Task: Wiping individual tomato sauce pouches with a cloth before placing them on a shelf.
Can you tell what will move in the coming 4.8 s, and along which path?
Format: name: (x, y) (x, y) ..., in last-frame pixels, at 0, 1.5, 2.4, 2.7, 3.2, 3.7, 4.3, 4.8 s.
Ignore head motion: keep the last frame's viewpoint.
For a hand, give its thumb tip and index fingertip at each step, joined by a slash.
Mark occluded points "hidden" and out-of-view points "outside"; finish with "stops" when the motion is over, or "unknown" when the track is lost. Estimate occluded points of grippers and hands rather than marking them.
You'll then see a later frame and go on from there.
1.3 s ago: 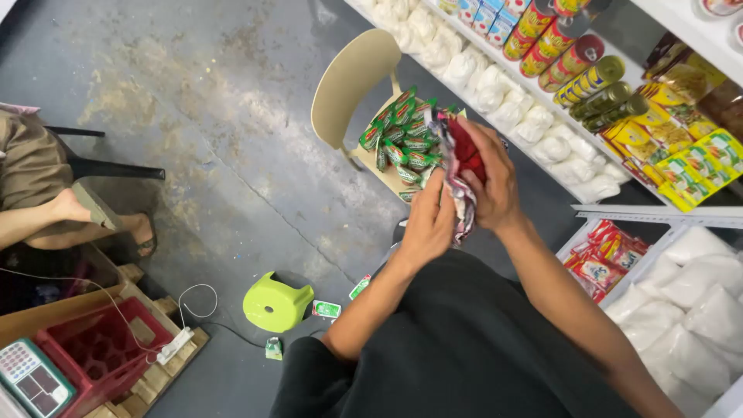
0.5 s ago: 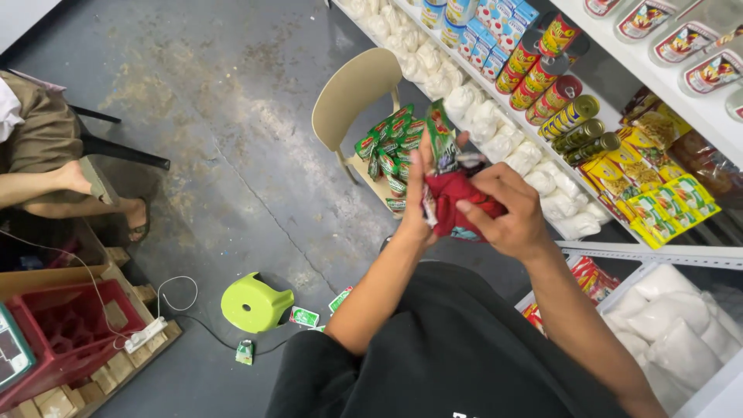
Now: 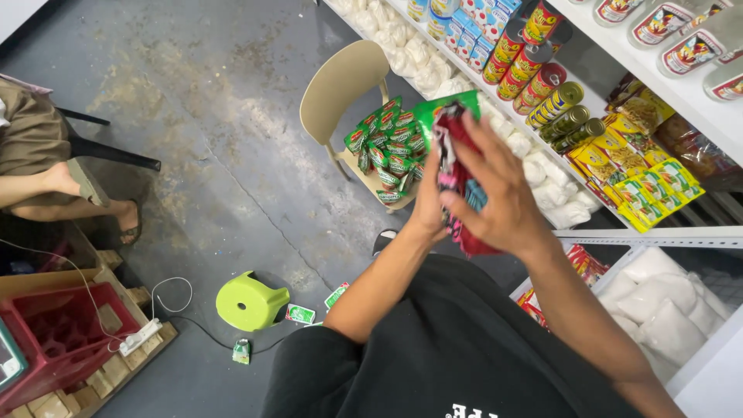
red patterned cloth: (460, 180) outside outside outside outside outside outside outside
green Del Monte tomato sauce pouch: (445, 134) outside outside outside outside outside outside outside
left hand: (442, 139)/(472, 140) outside outside outside outside outside outside outside
right hand: (440, 195)/(448, 142) outside outside outside outside outside outside outside

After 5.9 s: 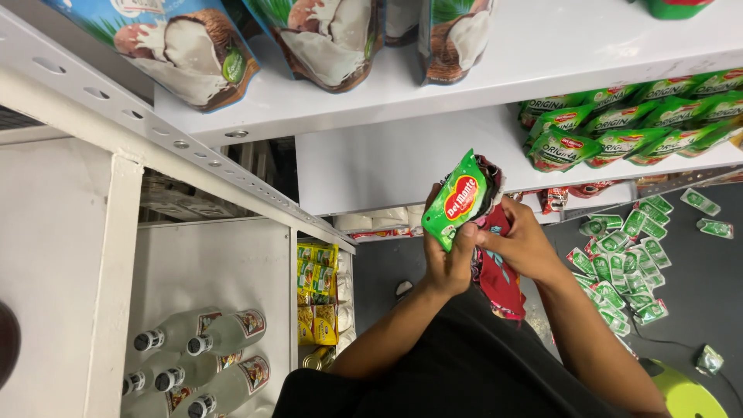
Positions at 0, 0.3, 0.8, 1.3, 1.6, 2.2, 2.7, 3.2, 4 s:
red patterned cloth: (496, 250) (495, 251) (527, 223) (536, 246) (551, 213) (540, 218) (538, 230) (558, 254) (553, 265)
green Del Monte tomato sauce pouch: (460, 207) (462, 200) (472, 186) (480, 165) (488, 163) (471, 168) (465, 179) (461, 189) (459, 199)
left hand: (479, 226)/(445, 187) (468, 226)/(468, 215) (464, 195)/(458, 179) (490, 161)/(441, 151) (497, 154)/(441, 157) (511, 164)/(445, 162) (515, 178)/(456, 174) (538, 189)/(457, 185) (523, 198)/(436, 200)
right hand: (472, 242)/(471, 211) (478, 240)/(485, 224) (525, 212)/(528, 200) (530, 225)/(533, 204) (546, 186)/(557, 165) (536, 197)/(526, 184) (531, 213)/(512, 201) (535, 237)/(516, 223) (540, 223)/(518, 208)

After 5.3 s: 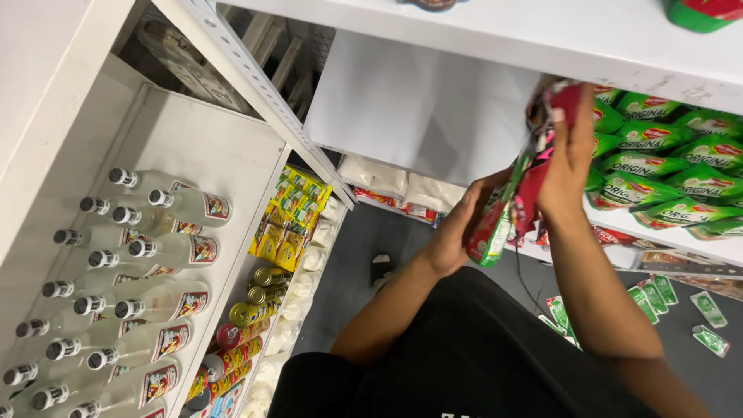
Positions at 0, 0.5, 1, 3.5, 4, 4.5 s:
red patterned cloth: (540, 157) (468, 185) (426, 237) hidden (369, 89) (372, 87)
green Del Monte tomato sauce pouch: (502, 209) (450, 197) (405, 158) hidden hidden hidden
left hand: (473, 197)/(511, 167) (436, 177)/(466, 166) (399, 175)/(397, 139) unknown
right hand: (556, 112)/(587, 78) (461, 154)/(465, 97) (423, 232)/(419, 176) unknown

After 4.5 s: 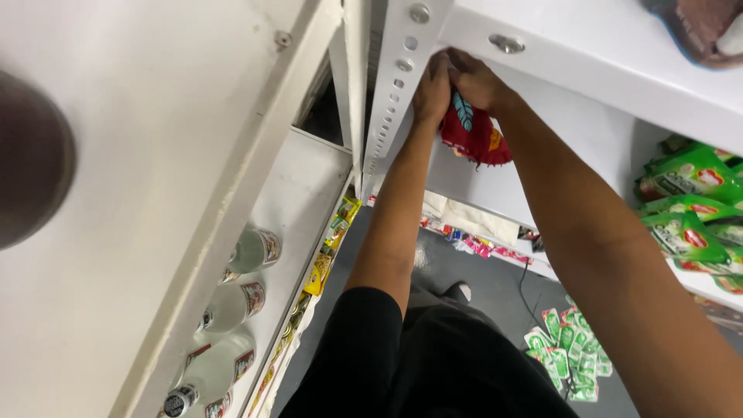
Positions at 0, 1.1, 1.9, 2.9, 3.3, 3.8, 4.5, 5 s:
red patterned cloth: (472, 128) (479, 324) outside outside outside outside hidden outside
left hand: (442, 59)/(448, 53) (399, 381)/(403, 367) outside outside outside outside outside outside
right hand: (449, 71)/(444, 52) (451, 296)/(451, 299) outside outside outside outside unknown

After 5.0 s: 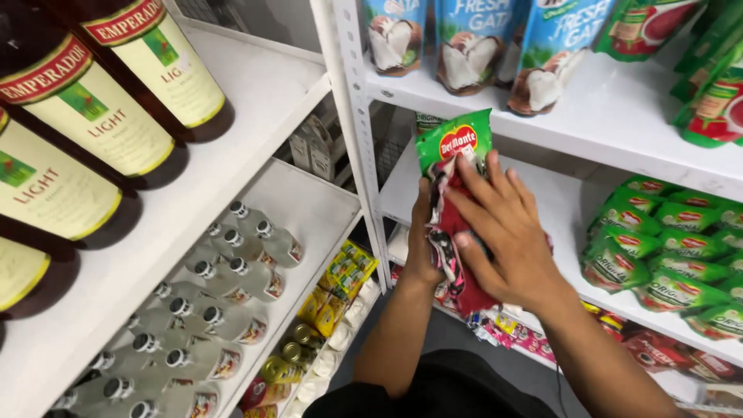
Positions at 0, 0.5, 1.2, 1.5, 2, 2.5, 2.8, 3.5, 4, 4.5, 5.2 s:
red patterned cloth: (459, 238) (405, 248) (451, 216) (479, 203) (470, 232) (478, 208) (443, 210) (439, 206) (453, 227) (486, 195) (462, 236)
green Del Monte tomato sauce pouch: (455, 163) (414, 179) (442, 150) (452, 170) (436, 161) (447, 180) (424, 158) (449, 176) (432, 192) (443, 226) (422, 196)
left hand: (458, 221)/(445, 178) (396, 199)/(422, 172) (434, 171)/(461, 143) (473, 193)/(463, 154) (416, 166)/(433, 150) (427, 158)/(438, 144) (404, 136)/(411, 136) (411, 152)/(443, 161) (420, 173)/(446, 181) (413, 199)/(440, 201) (395, 170)/(413, 169)
right hand: (459, 235)/(449, 185) (410, 251)/(411, 200) (448, 211)/(456, 153) (476, 188)/(491, 139) (470, 205)/(465, 184) (491, 170)/(482, 159) (454, 191)/(459, 151) (427, 195)/(430, 149) (457, 195)/(455, 164) (493, 139)/(494, 146) (446, 206)/(447, 204)

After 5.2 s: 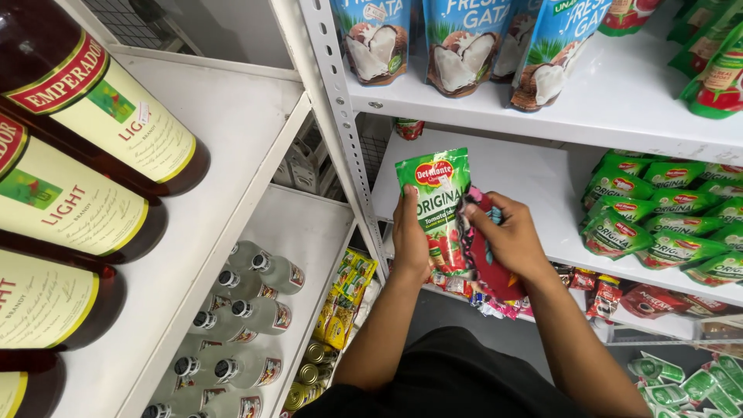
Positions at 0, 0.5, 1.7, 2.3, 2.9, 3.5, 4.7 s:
red patterned cloth: (485, 246) (458, 265) (453, 278) (502, 217) (484, 270) (482, 273) (468, 240)
green Del Monte tomato sauce pouch: (439, 210) (404, 188) (401, 188) (445, 209) (458, 209) (446, 209) (446, 190)
left hand: (407, 186)/(423, 179) (372, 186)/(394, 175) (360, 185)/(380, 168) (408, 183)/(433, 177) (429, 179)/(439, 169) (421, 186)/(437, 180) (421, 183)/(443, 189)
right hand: (464, 216)/(464, 214) (460, 227)/(448, 223) (451, 251)/(444, 235) (519, 209)/(501, 189) (478, 207)/(469, 205) (467, 218)/(449, 218) (475, 207)/(466, 183)

